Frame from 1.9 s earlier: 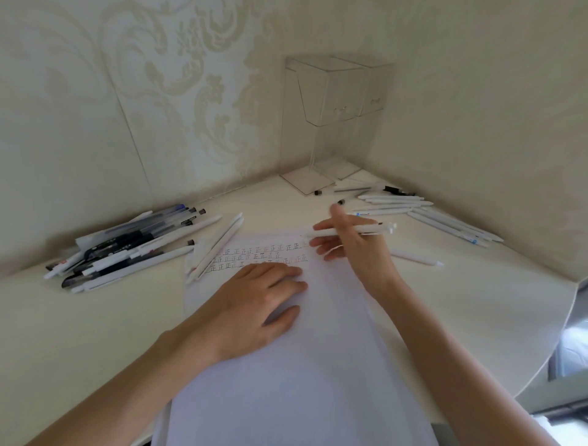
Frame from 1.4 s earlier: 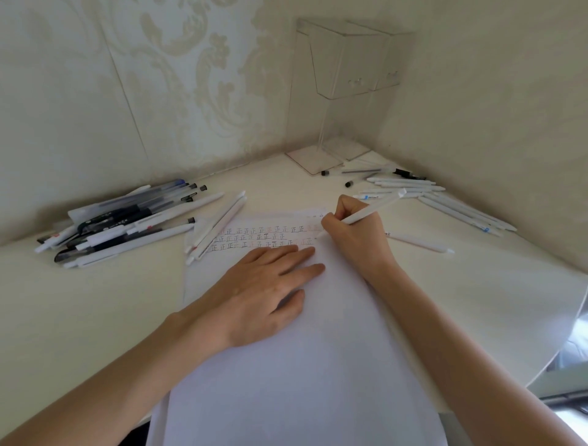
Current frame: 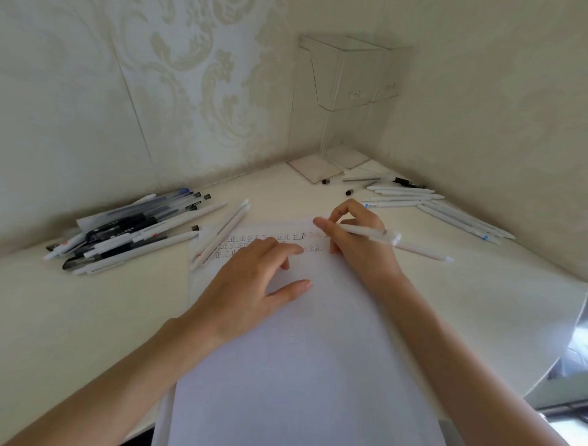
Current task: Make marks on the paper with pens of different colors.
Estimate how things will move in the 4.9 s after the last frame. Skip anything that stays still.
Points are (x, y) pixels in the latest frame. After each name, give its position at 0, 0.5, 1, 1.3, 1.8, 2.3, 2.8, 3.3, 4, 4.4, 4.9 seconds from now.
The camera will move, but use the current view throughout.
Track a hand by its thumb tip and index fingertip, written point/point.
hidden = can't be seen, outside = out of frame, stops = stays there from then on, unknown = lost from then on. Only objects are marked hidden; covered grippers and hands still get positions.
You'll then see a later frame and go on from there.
white pen: (363, 232) (301, 254) (182, 197) stops
white pen with red label: (423, 252) (423, 252) (423, 252) (423, 252) (408, 218) (401, 199) (379, 209) (368, 215) (371, 214) (368, 217) (375, 214)
left hand: (311, 284)/(306, 253) (310, 299)/(314, 259) (172, 221)/(178, 209) (308, 265)/(312, 246) (319, 295)/(326, 276) (315, 292)/(322, 275) (327, 293)/(335, 263) (328, 294)/(330, 268) stops
right hand: (318, 219)/(330, 225) (311, 231)/(299, 213) (352, 220)/(340, 206) (397, 238)/(396, 228) (349, 212)/(377, 232) (362, 191)/(367, 188) (333, 218)/(349, 226) (334, 224)/(347, 232) (337, 227)/(350, 232) (334, 228)/(347, 233) (330, 212)/(347, 227)

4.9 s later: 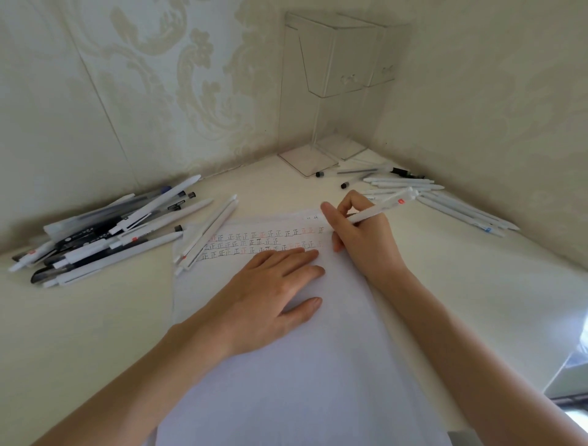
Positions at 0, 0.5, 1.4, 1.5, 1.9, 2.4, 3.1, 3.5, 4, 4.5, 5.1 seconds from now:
white pen with red label: (372, 211) (312, 247) (132, 183) (129, 206) (116, 217) stops
white pen with blue label: (389, 197) (389, 197) (389, 197) (389, 197) (389, 197) (378, 208) (385, 199) (364, 193) (386, 207) (379, 210) (378, 210)
white pen with blue label: (459, 216) (459, 216) (459, 216) (459, 216) (459, 216) (476, 234) stops
left hand: (323, 298)/(325, 270) (327, 298)/(327, 230) (108, 213)/(131, 204) (107, 237)/(127, 226) (301, 236)/(301, 223) (342, 263)/(340, 224) (332, 315)/(342, 273) (335, 312)/(341, 259) (345, 306)/(350, 257) stops
right hand: (324, 209)/(342, 224) (323, 216)/(309, 204) (297, 233)/(287, 209) (297, 235)/(286, 220) (351, 210)/(338, 203) (376, 206)/(374, 201) (352, 202)/(372, 205) (333, 168)/(324, 204) (345, 220)/(363, 223) (340, 221)/(357, 225) (340, 223)/(355, 226)

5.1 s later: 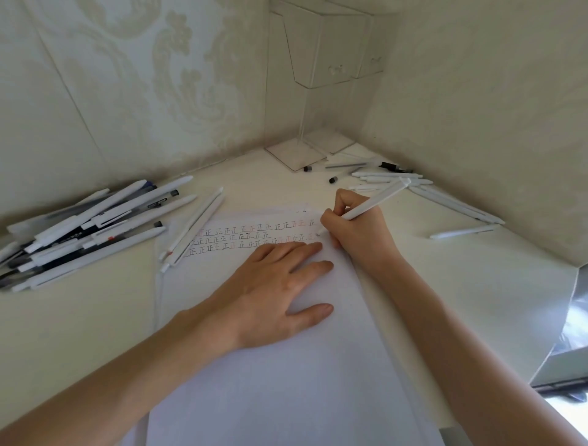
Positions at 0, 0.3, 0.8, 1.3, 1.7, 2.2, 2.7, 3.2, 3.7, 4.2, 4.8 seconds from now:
white pen with blue label: (367, 205) (365, 205) (331, 219) (271, 254) (175, 207) hidden hidden hidden hidden hidden hidden
white pen with blue label: (463, 232) (463, 232) (463, 232) (463, 232) (463, 232) (463, 232) (482, 231) (354, 251) (271, 260) (290, 244) (251, 194)
pair of white pens: (193, 228) (193, 228) (193, 228) (193, 228) (193, 228) (212, 186) (205, 196) stops
white paper with writing: (273, 326) (273, 326) (273, 326) (273, 326) (273, 326) (290, 333) (299, 338) (303, 334) stops
left hand: (333, 303)/(337, 255) (334, 303)/(338, 255) (320, 284)/(308, 226) (287, 309)/(291, 258) (183, 251)/(183, 223) (198, 201)/(213, 193) (284, 298)/(293, 244) (233, 289)/(241, 264) (200, 318)/(215, 283) (197, 315)/(215, 280) (195, 324)/(214, 276)
right hand: (328, 219)/(343, 222) (325, 221)/(342, 224) (327, 206)/(320, 184) (271, 215)/(262, 197) (258, 237)/(247, 219) (267, 233)/(260, 222) (444, 247)/(436, 220) (340, 210)/(341, 206) (277, 281)/(258, 269) (240, 257)/(270, 262) (215, 167)/(218, 205)

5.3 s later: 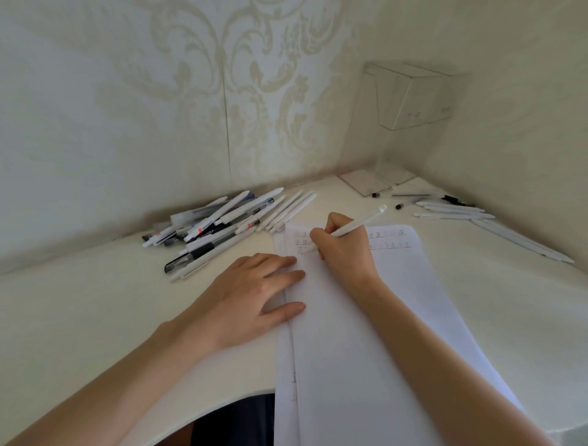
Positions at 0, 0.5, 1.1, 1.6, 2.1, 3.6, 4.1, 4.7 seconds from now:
white pen with blue label: (347, 228) (344, 228) (341, 230) (308, 248) (282, 261) hidden hidden hidden
white pen with black label: (447, 216) (447, 216) (447, 216) (447, 216) (447, 216) (445, 203) (358, 222) (356, 228)
left hand: (307, 300)/(302, 278) (304, 302)/(300, 279) (304, 301)/(301, 278) (299, 294)/(289, 247) (299, 306)/(298, 270) (329, 287)/(317, 266) (311, 297)/(301, 276) (308, 298)/(314, 256)
right hand: (315, 237)/(329, 243) (315, 236)/(334, 239) (311, 239)/(327, 242) (304, 236)/(296, 219) (300, 239)/(281, 213) (406, 192)/(403, 200) (349, 211)/(349, 210) (320, 236)/(340, 239)

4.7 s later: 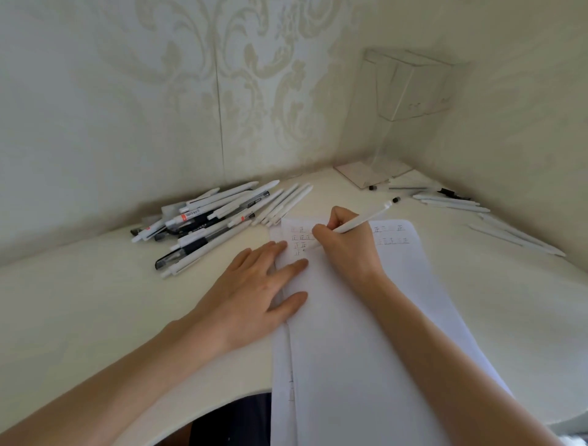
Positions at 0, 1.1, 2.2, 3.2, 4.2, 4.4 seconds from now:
white pen with black label: (355, 222) (349, 225) (297, 261) hidden hidden hidden
white pen with black label: (497, 235) (497, 235) (497, 235) (504, 236) (374, 267) (361, 253)
left hand: (306, 294)/(311, 251) (305, 293)/(308, 256) (308, 306)/(310, 270) (374, 291)/(367, 251) (306, 292)/(309, 278) (303, 286)/(308, 279)
right hand: (318, 230)/(338, 233) (317, 233)/(332, 237) (313, 238)/(287, 220) (495, 240)/(491, 222) (381, 273)/(355, 263) (367, 257)/(366, 254)

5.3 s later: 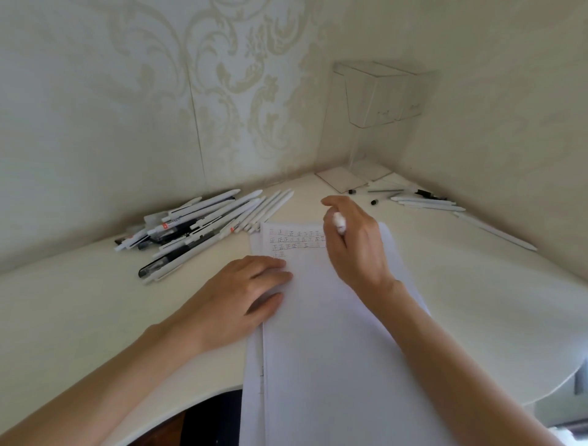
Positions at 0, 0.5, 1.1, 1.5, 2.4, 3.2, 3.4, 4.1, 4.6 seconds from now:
white pen with black label: (339, 222) (324, 218) (311, 222) (315, 221) (260, 251) (185, 208) hidden hidden hidden
bunch of white pens: (427, 203) (427, 203) (427, 203) (427, 203) (427, 203) (427, 203) (427, 203) (417, 207) (396, 219)
left hand: (279, 295)/(287, 281) (283, 296)/(291, 279) (284, 296)/(290, 278) (284, 296)/(291, 278) (289, 300)/(284, 243) (198, 220)/(203, 207) (299, 252)/(296, 236) (336, 276)/(331, 241) (301, 273)/(301, 259)
right hand: (330, 213)/(321, 202) (296, 233)/(315, 233) (292, 238)/(310, 237) (294, 236)/(310, 237) (289, 234)/(276, 215) (303, 226)/(291, 193) (349, 215)/(334, 200) (425, 214)/(427, 199) (399, 223)/(399, 213)

